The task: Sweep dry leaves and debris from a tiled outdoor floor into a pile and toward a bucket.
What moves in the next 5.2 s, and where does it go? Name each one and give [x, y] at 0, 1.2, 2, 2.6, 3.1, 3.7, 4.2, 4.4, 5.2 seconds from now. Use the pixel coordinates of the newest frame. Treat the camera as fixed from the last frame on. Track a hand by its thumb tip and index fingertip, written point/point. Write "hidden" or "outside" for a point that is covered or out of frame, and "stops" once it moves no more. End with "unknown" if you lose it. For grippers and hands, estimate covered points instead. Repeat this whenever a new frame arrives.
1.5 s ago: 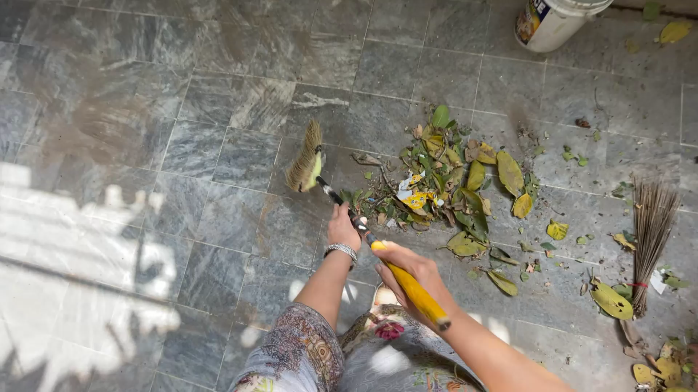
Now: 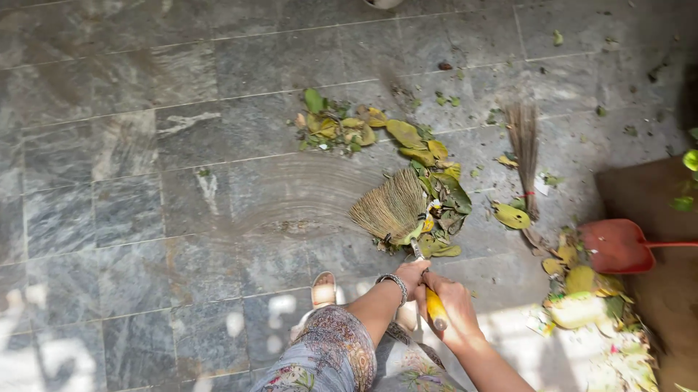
grass broom with yellow and black handle: [416, 250] [615, 336] [492, 272] [301, 250] [388, 252] [427, 197] [322, 121] [312, 98] [310, 94]
left hand: [428, 265]/[427, 273] [506, 333]/[496, 309] [453, 291]/[437, 253] [329, 263]/[297, 238] [331, 260]/[313, 237] [355, 232]/[346, 212] [360, 175]/[344, 147] [348, 140]/[336, 143] [324, 125]/[317, 96]
right hand: [420, 294]/[425, 293] [662, 319]/[675, 324] [558, 285]/[546, 273] [351, 256]/[344, 248] [412, 242]/[413, 238] [469, 187]/[468, 190] [386, 118]/[382, 112] [371, 93]/[368, 91] [306, 88]/[307, 83]

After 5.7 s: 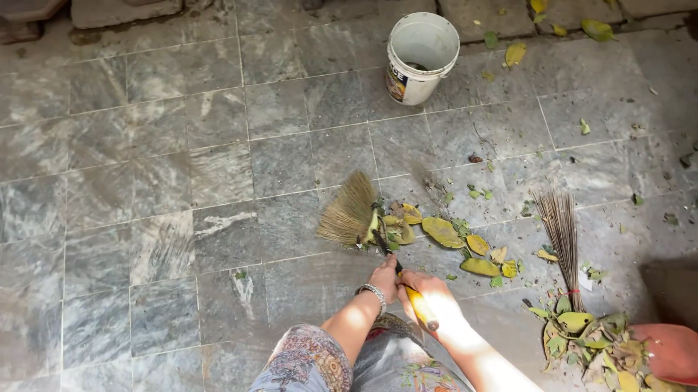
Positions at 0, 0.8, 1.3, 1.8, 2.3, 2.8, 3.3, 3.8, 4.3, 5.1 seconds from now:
grass broom with yellow and black handle: [390, 257] [540, 336] outside outside [462, 348] outside [629, 361] [537, 258] [484, 198] [613, 239]
left hand: [400, 284]/[391, 252] [522, 381]/[519, 337] outside/[583, 374] outside/[532, 344] [444, 362]/[433, 328] [473, 367]/[463, 336] [516, 346]/[506, 303] [481, 254]/[465, 226] [470, 218]/[467, 194] [540, 270]/[543, 229]
right hand: [400, 290]/[399, 283] [559, 363]/[558, 359] outside outside [494, 369]/[487, 356] [654, 388]/[649, 387] outside/[685, 379] [601, 314]/[591, 298] [528, 224]/[526, 215] [654, 255]/[650, 250]

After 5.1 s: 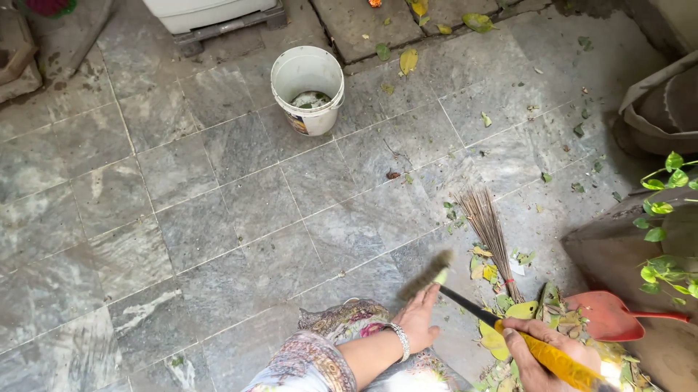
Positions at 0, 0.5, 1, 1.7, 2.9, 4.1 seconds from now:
grass broom with yellow and black handle: [478, 311] [411, 285] [552, 292] [452, 164] [433, 61] [428, 48]
left hand: [437, 332]/[435, 284] [396, 316]/[386, 277] [456, 303]/[451, 266] [437, 217]/[428, 181] [419, 165]/[413, 146] [415, 109]/[396, 94]
right hand: [511, 328]/[510, 319] [448, 315]/[441, 305] [573, 294]/[573, 288] [491, 181]/[486, 179] [473, 69]/[469, 66] [468, 35]/[457, 37]

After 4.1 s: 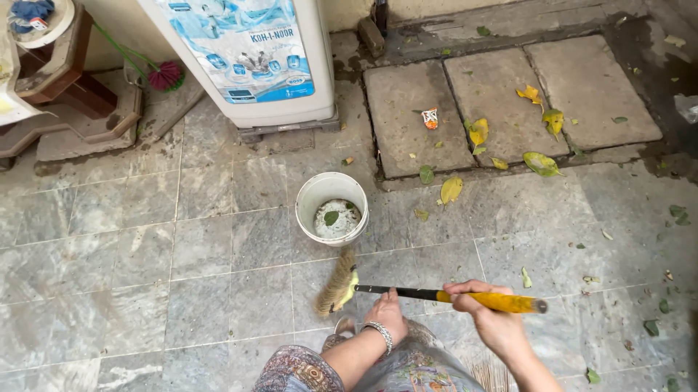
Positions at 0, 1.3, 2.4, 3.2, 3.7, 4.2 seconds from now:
grass broom with yellow and black handle: [412, 293] [442, 208] [463, 161] [373, 75] [377, 119] [431, 136]
left hand: [403, 318]/[391, 287] [403, 255]/[399, 244] [419, 210]/[412, 199] [373, 163]/[358, 142] [353, 174]/[345, 158] [371, 168]/[368, 152]
right hand: [458, 298]/[448, 290] [466, 210]/[467, 207] [479, 153]/[479, 157] [403, 72]/[401, 73] [395, 112]/[398, 114] [450, 121]/[455, 125]

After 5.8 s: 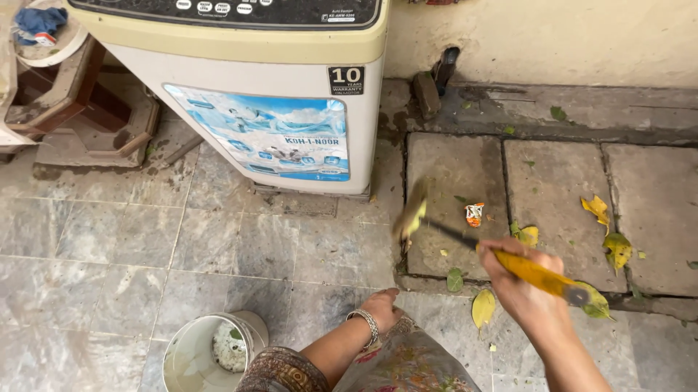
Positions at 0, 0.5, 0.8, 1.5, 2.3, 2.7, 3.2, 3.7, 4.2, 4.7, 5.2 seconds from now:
grass broom with yellow and black handle: [458, 236] [428, 184] [426, 233] [487, 351] [446, 308] outside [434, 355] [420, 376] outside outside [534, 365]
left hand: [401, 312]/[395, 290] [375, 325]/[372, 311] [379, 329]/[377, 316] [406, 346]/[407, 338] [393, 377]/[395, 362] [397, 378]/[398, 363] [376, 367]/[383, 355] [393, 381]/[396, 366] outside outside [479, 382]/[491, 345]
right hand: [486, 247]/[486, 242] [447, 195]/[447, 195] [448, 252]/[447, 245] [519, 359]/[519, 353] [449, 353]/[453, 340] outside [455, 388]/[455, 382] outside outside outside outside

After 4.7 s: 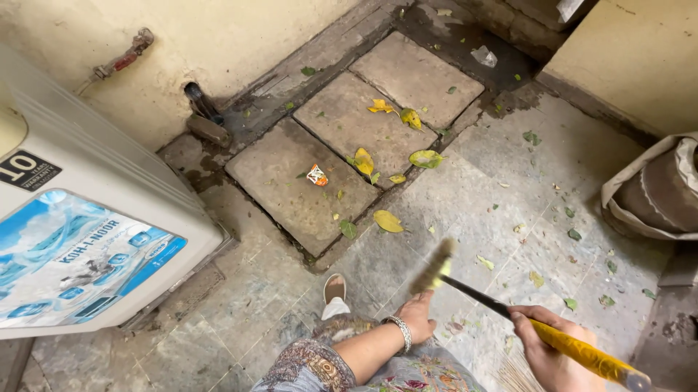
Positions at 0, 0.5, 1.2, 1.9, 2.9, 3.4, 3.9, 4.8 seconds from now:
grass broom with yellow and black handle: [485, 301] [359, 224] [414, 203] [286, 142] [419, 193] [357, 188] [408, 212] [410, 206]
left hand: [434, 323]/[430, 292] [371, 271]/[359, 242] [390, 235]/[388, 213] [315, 186]/[296, 160] [427, 211]/[428, 204] [362, 216]/[358, 197] [421, 237]/[413, 230] [411, 234]/[408, 226]
right hand: [514, 312]/[516, 308] [386, 235]/[384, 232] [424, 193]/[427, 195] [301, 163]/[303, 155] [411, 194]/[417, 193] [378, 205]/[377, 198] [414, 208]/[411, 201] [431, 206]/[429, 198]

